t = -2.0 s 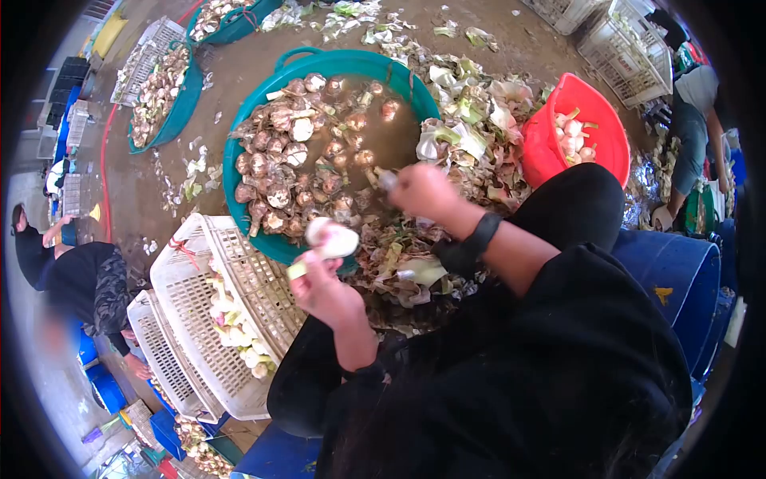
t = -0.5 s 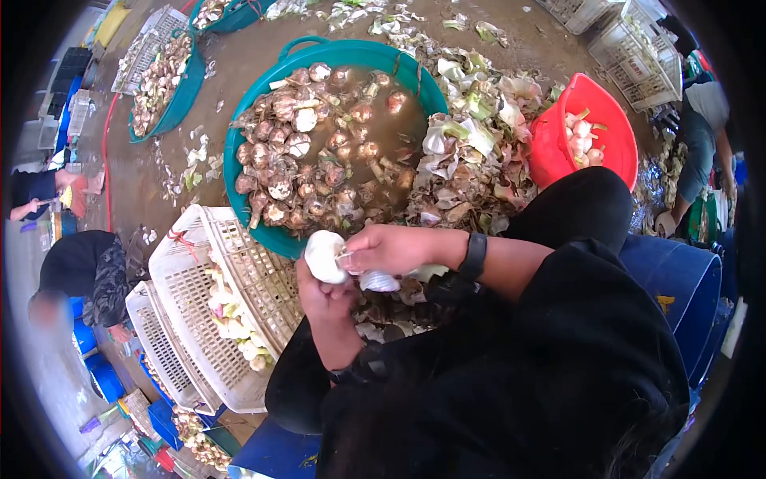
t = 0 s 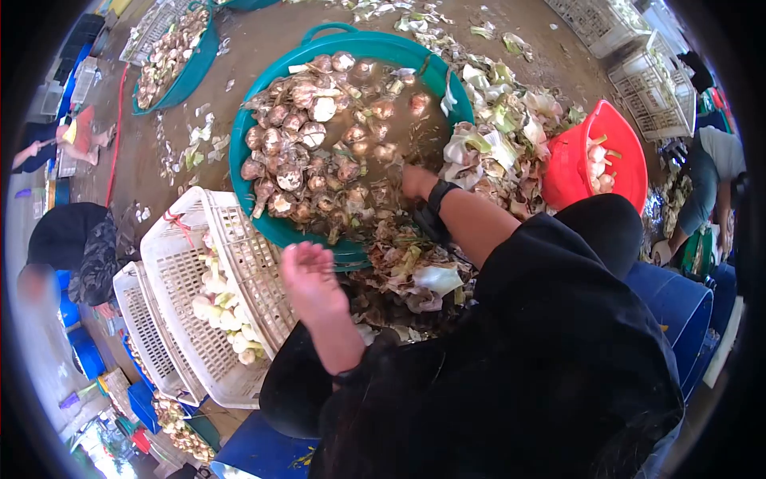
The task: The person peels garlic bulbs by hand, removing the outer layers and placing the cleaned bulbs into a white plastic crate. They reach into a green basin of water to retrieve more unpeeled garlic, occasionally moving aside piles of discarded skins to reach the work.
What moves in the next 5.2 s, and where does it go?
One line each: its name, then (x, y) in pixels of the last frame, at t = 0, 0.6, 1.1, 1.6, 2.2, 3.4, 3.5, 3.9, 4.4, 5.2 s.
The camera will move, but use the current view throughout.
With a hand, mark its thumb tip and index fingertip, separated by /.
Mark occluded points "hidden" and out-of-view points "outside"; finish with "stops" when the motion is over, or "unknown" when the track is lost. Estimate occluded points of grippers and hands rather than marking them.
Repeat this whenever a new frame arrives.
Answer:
garlic bulb: hidden (371, 252) (377, 242) (391, 231) (237, 300) hidden hidden hidden hidden hidden
garlic bulb with green stem: hidden hidden hidden hidden hidden (381, 244) (389, 243) (325, 229) (285, 254) (306, 244)
left hand: (287, 246)/(297, 244) (363, 228)/(364, 226) (372, 230)/(374, 219) (392, 245)/(390, 221) (239, 305)/(252, 284) (390, 248)/(380, 224) (399, 252)/(390, 223) (306, 238)/(327, 224) (275, 253)/(289, 244) (289, 251)/(304, 242)
right hand: (398, 175)/(405, 161) (397, 256)/(404, 252) (389, 228)/(391, 233) (400, 212)/(393, 218) (466, 153)/(469, 148) (396, 229)/(400, 236) (400, 217)/(405, 226) (468, 194)/(456, 192) (314, 250)/(302, 235) (334, 242)/(328, 229)

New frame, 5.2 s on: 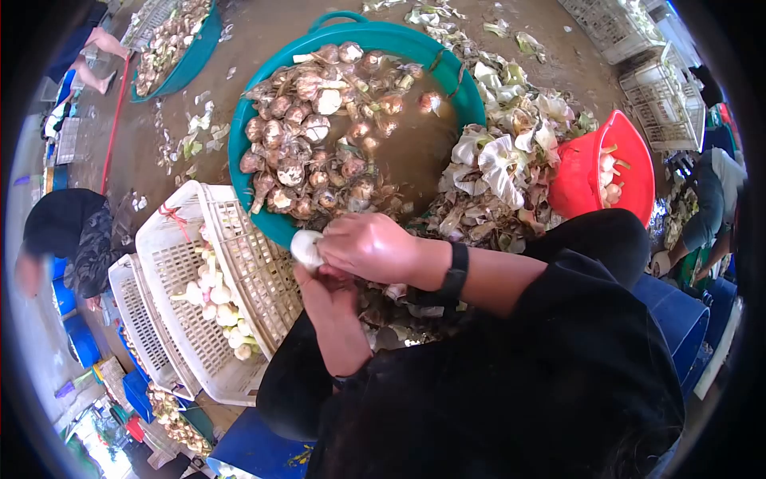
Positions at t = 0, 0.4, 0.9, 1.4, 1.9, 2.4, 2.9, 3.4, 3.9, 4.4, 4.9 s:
small garlic bulb: hidden hidden (367, 244) (386, 247) (360, 245) (398, 221) (392, 261) (410, 215) hidden hidden hidden
garlic bulb: hidden hidden hidden hidden hidden hidden hidden hidden hidden (341, 236) (366, 257)
left hand: (289, 254)/(306, 245) (262, 252)/(275, 242) (352, 218)/(364, 234) (390, 252)/(380, 223) (351, 242)/(340, 233) (407, 261)/(378, 214) (406, 269)/(395, 224) (396, 237)/(355, 205) (316, 227)/(313, 221) (356, 219)/(350, 217) (335, 225)/(360, 211)
right hand: (338, 248)/(331, 235) (362, 165)/(366, 161) (386, 249)/(391, 246) (388, 226)/(393, 230) (397, 249)/(395, 257) (405, 197)/(395, 207) (448, 135)/(436, 141) (414, 174)/(389, 189) (359, 209)/(352, 203) (389, 243)/(386, 239) (377, 229)/(390, 244)

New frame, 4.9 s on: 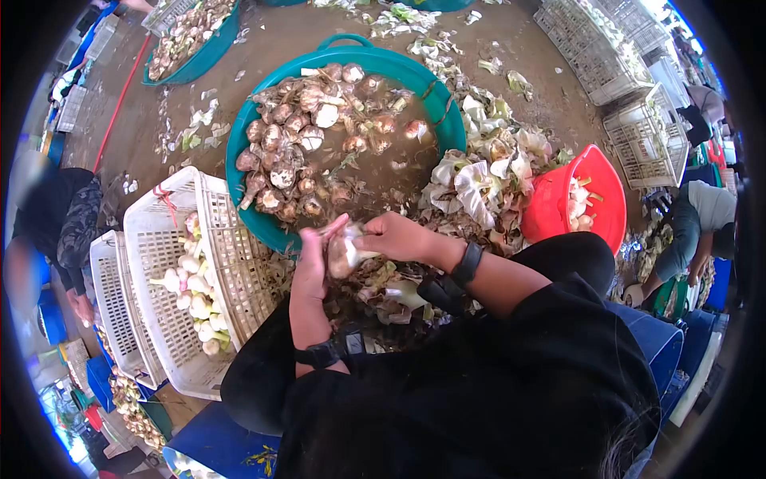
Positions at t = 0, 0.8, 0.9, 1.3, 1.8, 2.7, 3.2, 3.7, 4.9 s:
garlic bulb: (343, 254) (287, 251) (271, 257) hidden hidden hidden hidden hidden hidden
garlic bulb: hidden hidden hidden hidden (341, 246) (318, 232) (226, 279) hidden hidden
large garlic bulb with stem: hidden hidden hidden hidden hidden hidden hidden (322, 195) (343, 244)
left hand: (319, 220)/(343, 213) (278, 242)/(289, 237) (258, 251)/(270, 244) (272, 236)/(275, 230) (328, 217)/(329, 216) (316, 234)/(317, 223) (215, 288)/(224, 266) (287, 217)/(300, 220) (338, 231)/(337, 206)
right hand: (357, 228)/(367, 245) (455, 146)/(443, 137) (420, 172)/(421, 158) (338, 198)/(333, 191) (352, 249)/(363, 245) (366, 215)/(358, 214) (392, 203)/(402, 196) (330, 190)/(347, 194) (362, 227)/(364, 241)

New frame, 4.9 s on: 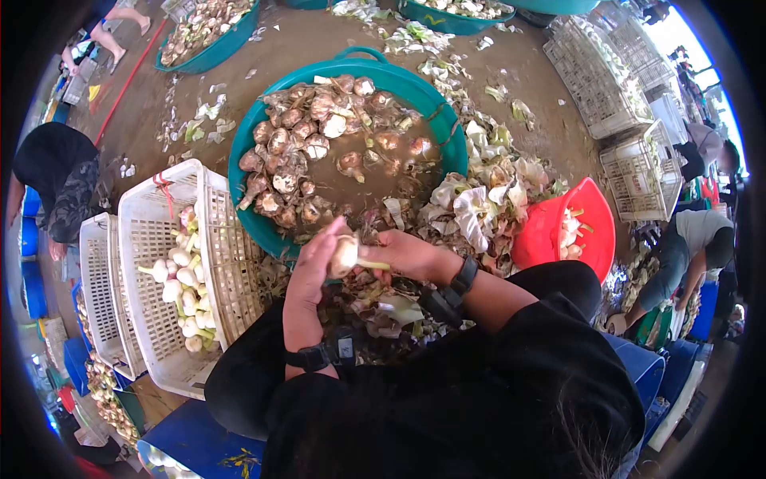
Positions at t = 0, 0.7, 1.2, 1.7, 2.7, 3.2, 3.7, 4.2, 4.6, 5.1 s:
large garlic bulb with stem: (343, 255) (288, 240) (328, 256) (348, 267) (308, 237) (308, 239) (295, 252) hidden hidden hidden
left hand: (341, 241)/(340, 217) (260, 242)/(287, 227) (295, 231)/(339, 246) (347, 247)/(352, 232) (303, 242)/(296, 254) (289, 241)/(290, 252) (271, 250)/(288, 246) (254, 243)/(269, 239) (314, 218)/(315, 215) (315, 231)/(324, 213)
right hand: (364, 240)/(364, 254) (393, 262)/(394, 233) (357, 264)/(352, 249) (366, 250)/(372, 257) (338, 235)/(346, 234) (341, 237)/(347, 236) (380, 225)/(381, 217) (331, 175)/(339, 179) (337, 246)/(347, 246) (347, 234)/(344, 249)

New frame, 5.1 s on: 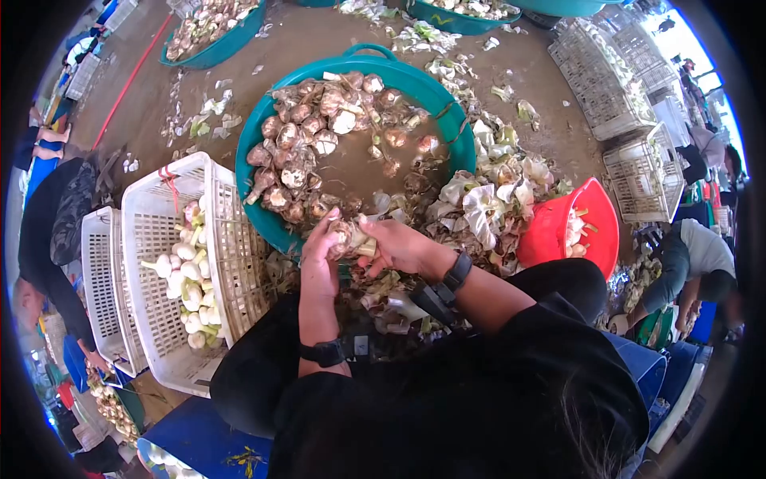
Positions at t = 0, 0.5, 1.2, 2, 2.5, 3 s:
garlic bulb: (347, 237) (367, 224) (307, 251) (541, 204) hidden hidden
brown-skinned garlic bulb: hidden hidden hidden hidden (358, 215) (359, 250)
left hand: (327, 225)/(335, 207) (356, 244)/(364, 221) (285, 243)/(300, 237) (295, 230)/(317, 232) (363, 215)/(338, 203) (354, 225)/(358, 235)
right hand: (359, 228)/(356, 244) (373, 213)/(365, 220) (410, 207)/(407, 200) (482, 138)/(428, 134) (358, 225)/(359, 210) (375, 256)/(380, 253)

